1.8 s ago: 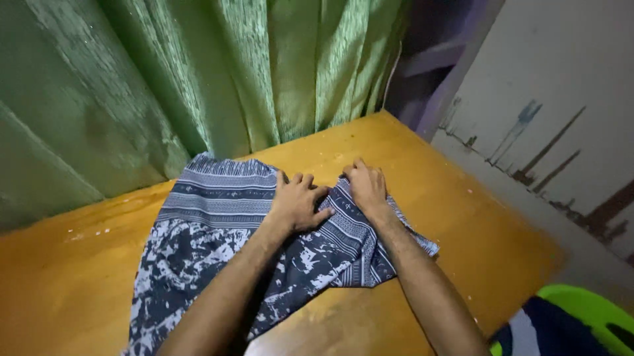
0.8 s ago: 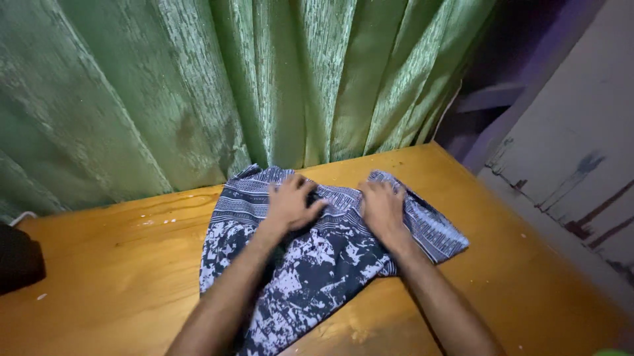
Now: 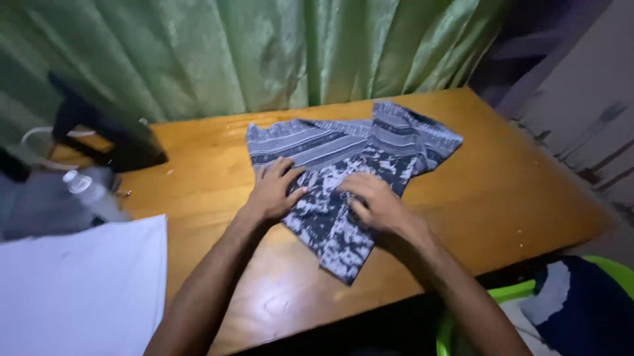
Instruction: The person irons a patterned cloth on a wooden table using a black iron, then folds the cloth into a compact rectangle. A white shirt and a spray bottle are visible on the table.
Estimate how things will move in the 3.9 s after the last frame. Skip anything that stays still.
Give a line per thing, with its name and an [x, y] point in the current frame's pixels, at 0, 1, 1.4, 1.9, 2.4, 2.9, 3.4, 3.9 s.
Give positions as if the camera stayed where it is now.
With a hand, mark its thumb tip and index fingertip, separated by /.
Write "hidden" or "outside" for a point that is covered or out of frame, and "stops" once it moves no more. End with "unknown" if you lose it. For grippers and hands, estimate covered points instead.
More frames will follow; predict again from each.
black and white patterned cloth: [347, 173] [348, 191] [363, 198] [348, 218] [334, 216] [334, 180] [328, 179] [320, 178]
left hand: [306, 189]/[305, 170] [366, 284]/[357, 254] [330, 242]/[331, 239] [311, 262]/[309, 245] [262, 209]/[258, 192] [242, 174]/[236, 171] [239, 179]/[231, 158] [249, 233]/[243, 220]
right hand: [349, 200]/[338, 190] [406, 276]/[400, 267] [433, 292]/[426, 282] [406, 295]/[399, 283] [316, 188]/[298, 179] [241, 176]/[234, 169] [225, 170]/[223, 164] [233, 155]/[234, 151]

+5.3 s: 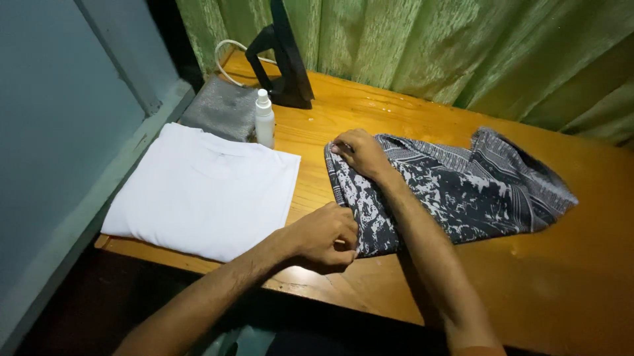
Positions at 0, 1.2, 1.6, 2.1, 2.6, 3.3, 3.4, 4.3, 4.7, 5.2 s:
black and white patterned cloth: [436, 191] [435, 195] [416, 198] [410, 194] [429, 198] [414, 191] [414, 187] [412, 184] [421, 185] [435, 193]
left hand: [356, 258]/[343, 254] [352, 138]/[333, 122] [349, 128]/[340, 125] [344, 119]/[339, 119] [370, 122]/[369, 104] [528, 178]/[529, 155] [526, 186]/[532, 157] [534, 175]/[541, 170] [551, 178]/[561, 163] [410, 111]/[404, 108]
right hand: [330, 150]/[334, 146] [360, 122]/[361, 115] [491, 154]/[491, 138] [521, 169]/[522, 148] [548, 173]/[556, 166] [546, 192]/[551, 184] [545, 194]/[550, 187] [550, 192]/[553, 186] [556, 185]/[562, 177] [550, 182]/[548, 173]

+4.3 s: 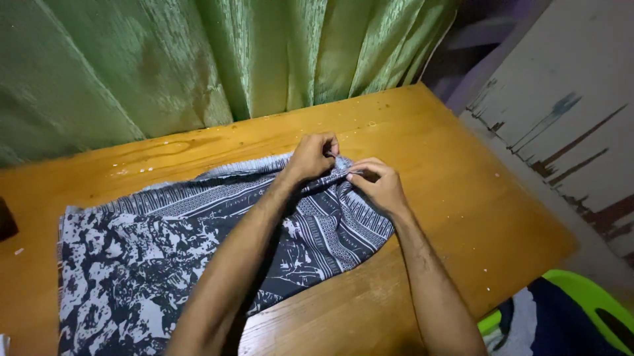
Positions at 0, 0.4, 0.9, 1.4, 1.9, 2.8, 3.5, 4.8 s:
black and white patterned cloth: [220, 242] [222, 245] [256, 231] [243, 235] [243, 224] [257, 158] [270, 145] [260, 199]
left hand: [336, 160]/[338, 153] [342, 165]/[341, 147] [152, 172]/[145, 170] [90, 211]/[84, 217] [65, 201]/[35, 190] [30, 99]/[3, 76] [53, 102]/[36, 84] [104, 260]/[114, 248]
right hand: [348, 178]/[348, 171] [346, 171]/[347, 162] [343, 168]/[339, 159] [348, 157]/[345, 151] [368, 145]/[364, 137] [435, 96]/[434, 82] [443, 97]/[446, 83] [411, 217]/[406, 206]

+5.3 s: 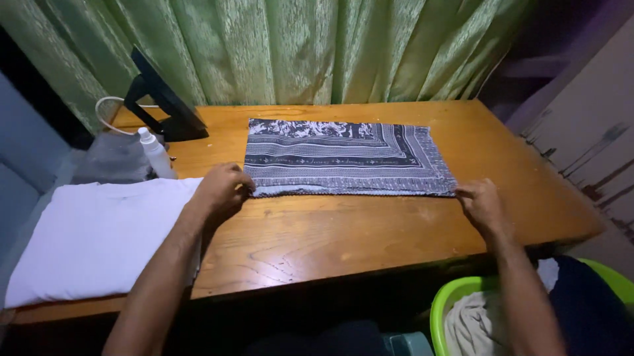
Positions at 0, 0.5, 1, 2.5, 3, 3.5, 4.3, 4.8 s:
black and white patterned cloth: [345, 158] [355, 160] [347, 158] [333, 195] [340, 187] [347, 179] [336, 183] [343, 193]
left hand: [250, 190]/[252, 191] [283, 171]/[283, 156] [286, 181]/[278, 160] [334, 147]/[339, 133] [342, 137]/[331, 128] [337, 169]/[330, 153] [278, 239]/[280, 227] [302, 254]/[295, 247]
right hand: [452, 192]/[451, 197] [339, 175]/[332, 163] [280, 183]/[284, 164] [340, 150]/[355, 138] [340, 142]/[343, 127] [335, 168]/[338, 154] [346, 267]/[346, 251] [377, 242]/[384, 243]

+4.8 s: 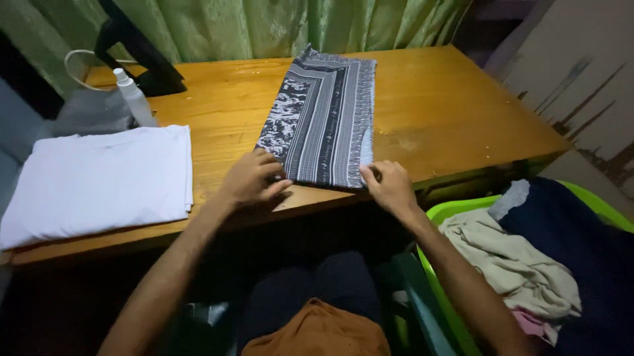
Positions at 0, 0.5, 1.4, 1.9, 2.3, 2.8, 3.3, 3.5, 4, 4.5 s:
black and white patterned cloth: [322, 124] [320, 122] [319, 121] [322, 122] [320, 123] [319, 123] [322, 122] [320, 121] [329, 98] [334, 82]
left hand: [289, 183]/[281, 178] [350, 176]/[350, 165] [362, 193]/[355, 169] [329, 187]/[322, 174] [264, 171]/[265, 168] [263, 175]/[268, 167] [260, 182]/[267, 173] [263, 179]/[267, 173] [277, 129]/[283, 124] [291, 57]/[294, 54]
right hand: [358, 168]/[365, 171] [354, 167]/[359, 165] [359, 159]/[367, 139] [346, 189]/[344, 180] [358, 185]/[356, 182] [353, 188]/[350, 174] [356, 190]/[355, 184] [359, 191]/[356, 184] [387, 136]/[384, 135] [391, 58]/[388, 63]

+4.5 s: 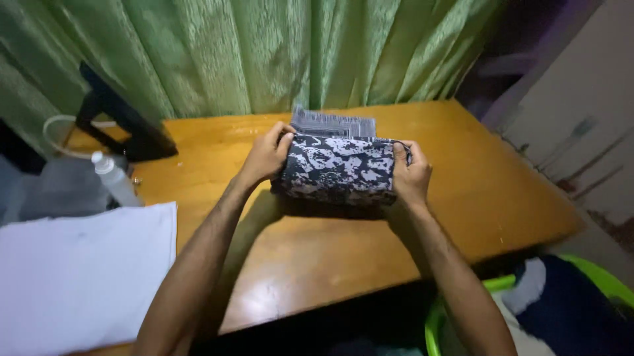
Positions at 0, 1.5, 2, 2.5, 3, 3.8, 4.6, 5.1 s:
black and white patterned cloth: [337, 163] [334, 140] [328, 196] [328, 216] [326, 207] [320, 200] [302, 217] [301, 213]
left hand: [291, 135]/[294, 131] [326, 152]/[323, 139] [327, 218]/[313, 201] [278, 175]/[274, 167] [274, 167]/[270, 164] [294, 167]/[297, 158] [322, 195]/[318, 165] [320, 185]/[309, 165]
right hand: [399, 143]/[396, 145] [334, 156]/[337, 145] [335, 225]/[332, 200] [341, 166]/[337, 147] [342, 148]/[344, 147] [341, 148]/[341, 144] [346, 174]/[347, 167] [348, 165]/[352, 159]

